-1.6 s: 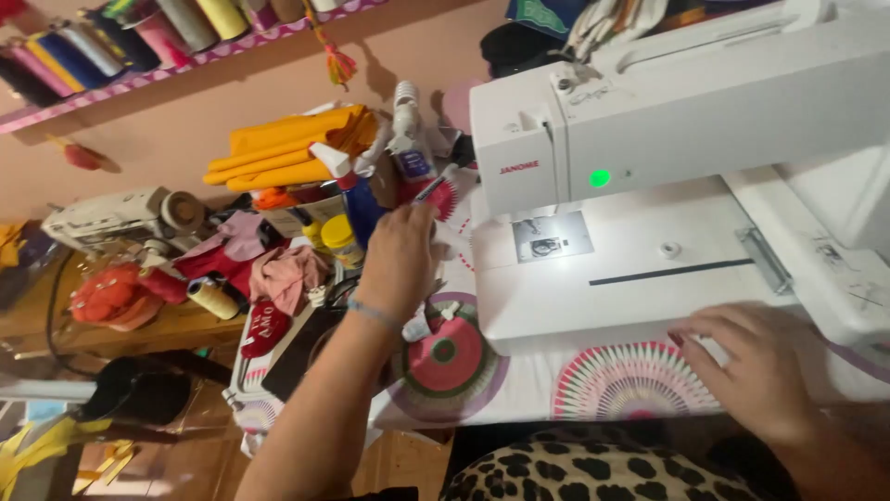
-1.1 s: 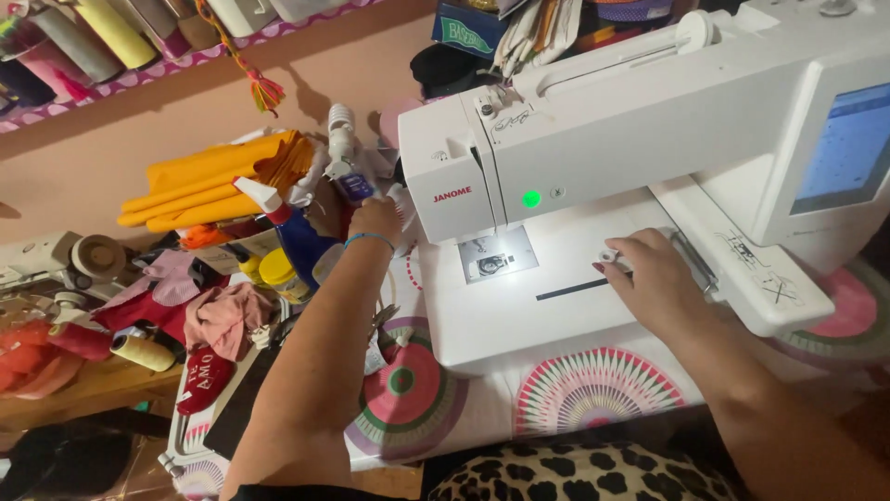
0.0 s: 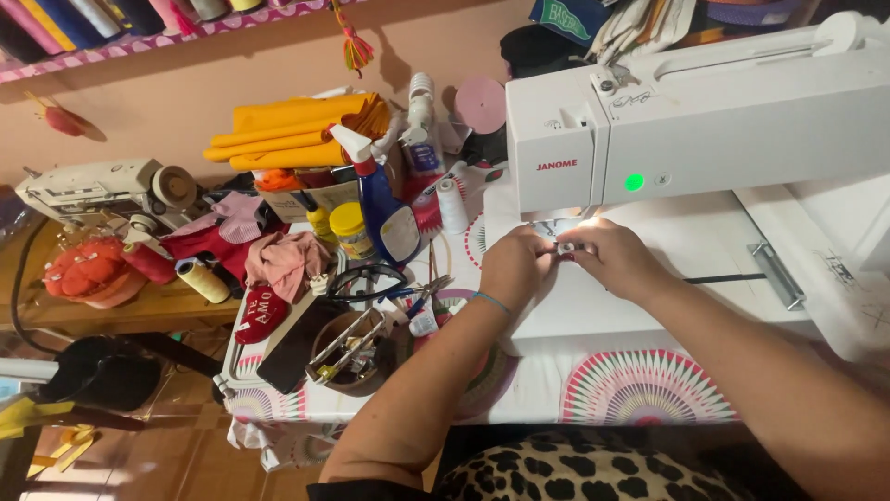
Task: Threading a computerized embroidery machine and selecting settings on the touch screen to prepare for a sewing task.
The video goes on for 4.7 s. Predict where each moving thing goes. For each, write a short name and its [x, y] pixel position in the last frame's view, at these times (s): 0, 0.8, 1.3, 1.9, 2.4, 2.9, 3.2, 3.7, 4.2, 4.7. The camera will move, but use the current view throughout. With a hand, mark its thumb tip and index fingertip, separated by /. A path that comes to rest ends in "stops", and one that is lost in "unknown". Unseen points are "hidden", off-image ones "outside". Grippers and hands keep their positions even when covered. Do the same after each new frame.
small bobbin of white thread: [565, 249] [553, 243] [555, 244] [554, 245] [554, 244] [554, 245] [554, 244] [561, 247] [601, 425] hidden
left hand: [551, 255]/[553, 249] [539, 245]/[540, 242] [535, 246]/[538, 244] [534, 244]/[538, 243] [533, 244]/[538, 247] [534, 245]/[538, 248] [538, 250]/[542, 250] [549, 255]/[551, 254] [580, 407]/[585, 395] [557, 432]/[565, 415]
right hand: [578, 251]/[564, 237] [565, 247]/[554, 229] [565, 248]/[554, 232] [570, 249]/[558, 234] [578, 245]/[562, 242] [579, 243]/[567, 237] [564, 250]/[559, 239] [569, 257]/[566, 239] [602, 418]/[586, 412] [607, 443]/[599, 451]

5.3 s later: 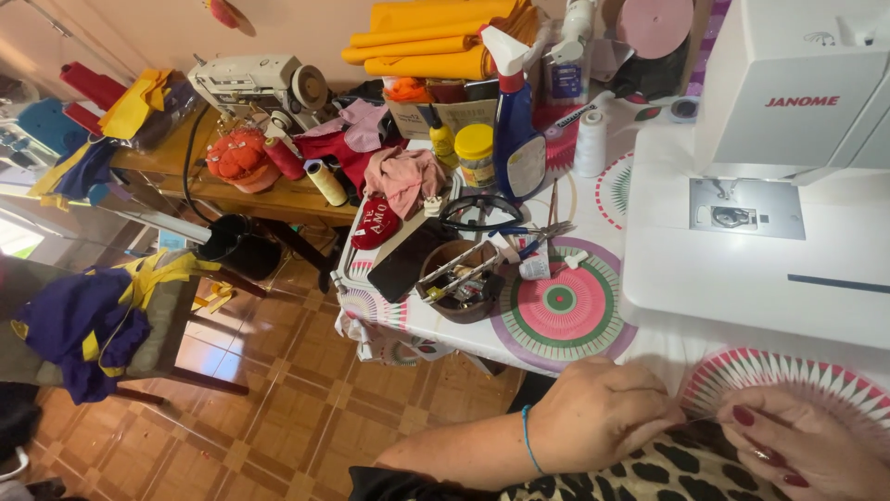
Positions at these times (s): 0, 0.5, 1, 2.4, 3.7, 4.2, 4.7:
small bobbin of white thread: hidden hidden [819, 399] [824, 443] [763, 483] outside outside
left hand: [677, 421]/[670, 412] [651, 347]/[657, 341] [608, 132]/[612, 80] [577, 174]/[582, 158] [808, 409]/[781, 465] [339, 344]/[370, 359] [362, 375]/[377, 369]
right hand: [738, 417]/[710, 424] [775, 406]/[763, 395] [772, 389]/[766, 382] [764, 440]/[748, 426] [761, 446]/[742, 481] [758, 480]/outside [728, 479]/outside

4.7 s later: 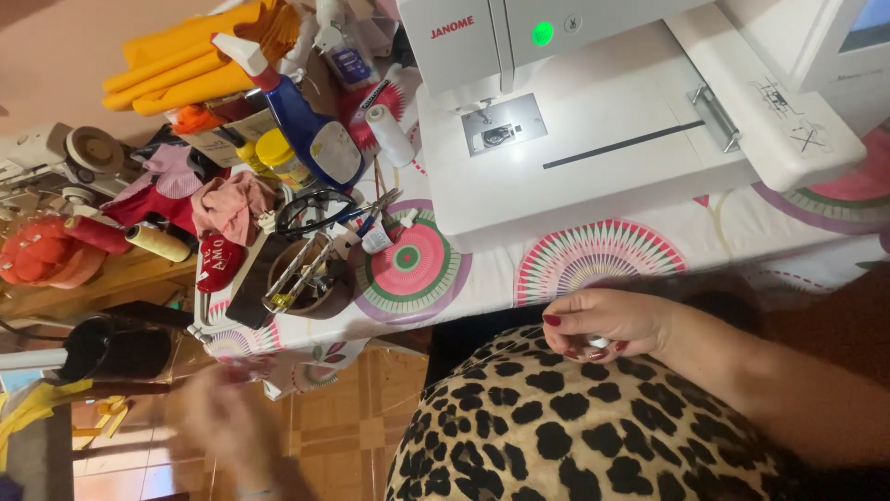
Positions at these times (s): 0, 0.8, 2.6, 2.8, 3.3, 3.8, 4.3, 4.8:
small bobbin of white thread: [598, 341] [604, 332] [585, 330] [588, 325] [597, 328] [583, 327] [586, 323] [568, 314]
left hand: [223, 390]/[239, 379] [191, 374]/[200, 396] [181, 467]/[135, 465] [450, 341]/[463, 318] [305, 361]/[308, 387] [148, 439]/[160, 447] [495, 330]/[489, 352] unknown
right hand: [548, 326]/[565, 349] [553, 323]/[577, 343] [539, 326]/[559, 339] [535, 323]/[555, 335] [544, 326]/[564, 335] [529, 322]/[554, 335] [538, 318]/[550, 329] [527, 308]/[548, 319]

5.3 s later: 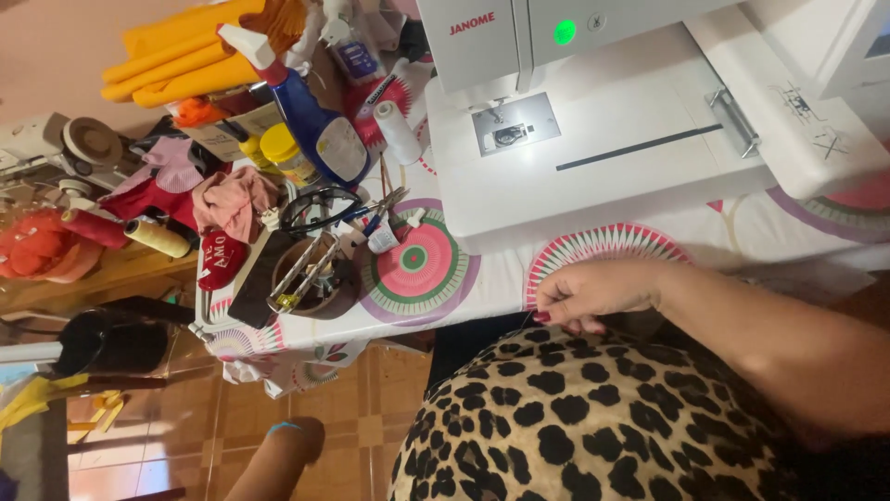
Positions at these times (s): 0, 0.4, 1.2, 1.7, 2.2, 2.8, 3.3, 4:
small bobbin of white thread: [564, 311] [550, 303] [511, 134] stops
left hand: [317, 441]/[314, 439] [462, 352]/[459, 295] [427, 188]/[429, 188] [421, 190]/[422, 202] [422, 192]/[421, 202] [425, 196]/[425, 202] stops
right hand: [547, 316]/[558, 323] [565, 309]/[534, 315] [506, 126]/[510, 116] [513, 125]/[499, 120] [519, 124]/[501, 120] [516, 132]/[503, 121] stops

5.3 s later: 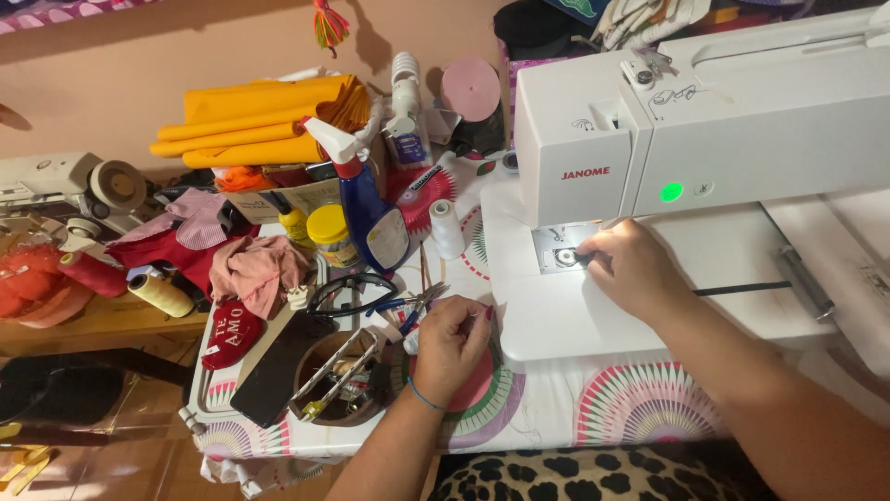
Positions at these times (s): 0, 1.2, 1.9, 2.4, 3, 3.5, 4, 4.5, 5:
left hand: [486, 314]/[483, 318] [550, 412]/[548, 415] [572, 442]/[566, 437] [562, 428]/[562, 429] [516, 369]/[524, 370] [536, 364]/[542, 368] [630, 420]/[632, 415] [689, 408]/[690, 406] [726, 375]/[751, 385]

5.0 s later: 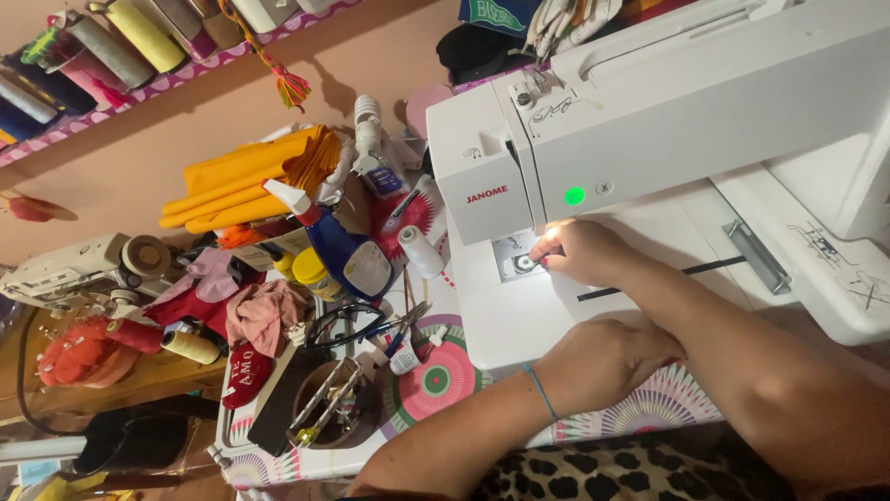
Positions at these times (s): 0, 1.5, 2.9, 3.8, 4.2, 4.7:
left hand: [665, 354]/[689, 362] [481, 291]/[474, 279] [479, 258]/[466, 277] [552, 308]/[542, 325] [603, 308]/[592, 310] [569, 286]/[569, 300]

